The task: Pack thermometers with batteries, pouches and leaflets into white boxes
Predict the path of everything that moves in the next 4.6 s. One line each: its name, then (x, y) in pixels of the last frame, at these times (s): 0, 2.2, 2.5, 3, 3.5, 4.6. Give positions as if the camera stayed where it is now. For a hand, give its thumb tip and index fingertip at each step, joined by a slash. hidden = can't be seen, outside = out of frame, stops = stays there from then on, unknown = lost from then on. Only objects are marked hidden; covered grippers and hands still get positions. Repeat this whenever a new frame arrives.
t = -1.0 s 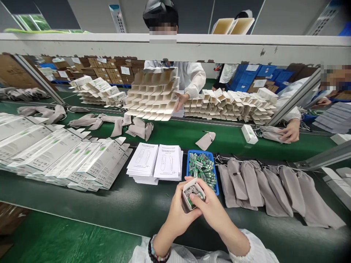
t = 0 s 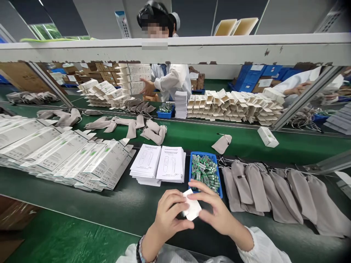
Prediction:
white thermometer box: (191, 205) (225, 126) stops
white instruction leaflet: (146, 160) (120, 154) (167, 182) (178, 200) (164, 193) (201, 205)
grey drawstring pouch: hidden (181, 127) (181, 127) (186, 126) (195, 127) (224, 190)
left hand: (194, 220)/(189, 207) (123, 160)/(119, 152) (159, 188)/(160, 177) (175, 201)/(178, 190) (160, 188)/(162, 184) (198, 199)/(204, 201)
right hand: (196, 208)/(189, 198) (230, 181)/(230, 176) (238, 172)/(245, 170) (186, 129)/(188, 126) (194, 133)/(193, 128) (221, 179)/(204, 183)

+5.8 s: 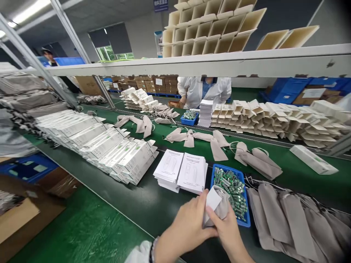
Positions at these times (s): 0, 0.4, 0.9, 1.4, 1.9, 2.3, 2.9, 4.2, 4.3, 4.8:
white thermometer box: hidden (106, 141) (176, 163) (214, 215) (224, 218) (227, 212) (222, 218) (220, 217) (220, 217) (221, 213)
white instruction leaflet: (213, 200) (217, 214) (255, 203) (259, 195) (254, 193) (220, 206) hidden hidden hidden hidden
grey drawstring pouch: (220, 204) (217, 234) (258, 228) (284, 211) (299, 196) (251, 199) hidden (229, 211) (228, 211) hidden
left hand: (211, 220)/(208, 189) (114, 142)/(104, 136) (161, 176)/(159, 159) (214, 230)/(212, 211) (223, 230)/(222, 207) (231, 221)/(222, 198) (232, 232)/(225, 203) (234, 240)/(223, 206) (234, 248)/(222, 206) (220, 215)/(223, 204)
right hand: (208, 204)/(211, 191) (218, 205)/(216, 193) (255, 193)/(248, 183) (263, 184)/(255, 179) (251, 190)/(253, 182) (234, 218)/(238, 190) (222, 237)/(215, 214) (228, 223)/(230, 199) (223, 219)/(223, 199) (227, 214)/(219, 200)

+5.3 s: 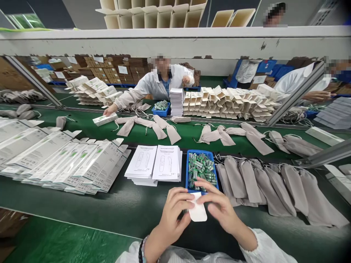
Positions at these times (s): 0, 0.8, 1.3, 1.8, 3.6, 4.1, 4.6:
white thermometer box: (196, 207) (194, 201) (212, 121) (204, 124) (234, 124) stops
white instruction leaflet: hidden (141, 161) (141, 161) (141, 161) hidden hidden (188, 202)
grey drawstring pouch: hidden hidden hidden hidden (191, 128) (248, 147) (250, 185)
left hand: (194, 217)/(193, 207) (186, 214)/(192, 215) (160, 198)/(163, 193) unknown
right hand: (204, 209)/(196, 203) (201, 214)/(193, 208) (216, 131)/(220, 128) (204, 127)/(207, 128) (189, 129)/(192, 127) (247, 154)/(248, 142) (249, 191)/(252, 180)

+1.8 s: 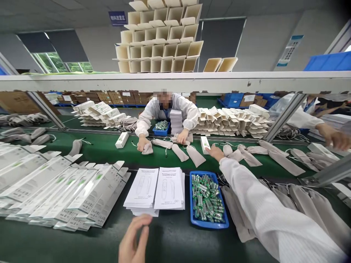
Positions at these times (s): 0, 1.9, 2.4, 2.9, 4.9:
white thermometer box: (205, 145) (294, 155) stops
white instruction leaflet: (142, 187) hidden hidden (196, 239) hidden
grey drawstring pouch: hidden (193, 148) (252, 168) (263, 214) (241, 228)
right hand: (205, 147)/(208, 147) (191, 149)/(193, 146) (253, 175)/(251, 163) (262, 221)/(263, 208) (246, 216)/(221, 219)

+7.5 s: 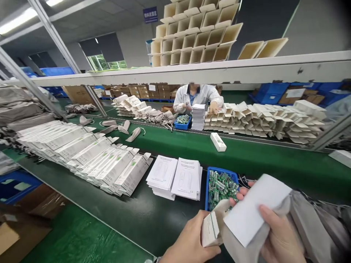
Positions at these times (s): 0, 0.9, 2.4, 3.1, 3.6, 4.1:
white thermometer box: (213, 228) (222, 225) (218, 226) (217, 230) (208, 221) (212, 222)
white instruction leaflet: (257, 208) (249, 194) hidden hidden hidden hidden
grey drawstring pouch: (258, 232) (263, 205) (218, 224) (217, 232) (208, 222) (211, 219)
green battery pack: hidden hidden hidden hidden (227, 179) (208, 230)
left hand: (219, 256)/(213, 221) (225, 240)/(221, 210) (228, 233)/(219, 207) (230, 248)/(217, 213) (219, 234)/(209, 206) (218, 235)/(214, 211)
right hand: (256, 201)/(252, 186) (248, 193)/(248, 184) (233, 233)/(222, 217) (231, 201)/(226, 204) (228, 185)/(225, 185) (213, 227)/(211, 203)

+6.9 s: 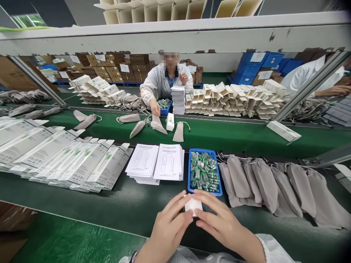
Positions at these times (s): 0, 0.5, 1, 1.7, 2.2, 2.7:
white thermometer box: (193, 206) (216, 120) (221, 123) (244, 118) stops
white instruction leaflet: (143, 159) (143, 159) (143, 159) (112, 158) (169, 201) (170, 197)
grey drawstring pouch: (178, 132) (178, 132) (178, 132) (178, 132) (198, 132) (253, 133)
left hand: (186, 215)/(194, 212) (152, 195)/(157, 189) unknown
right hand: (199, 216)/(193, 210) (221, 132)/(225, 130) (221, 123)/(225, 123) (233, 171)/(234, 168) unknown

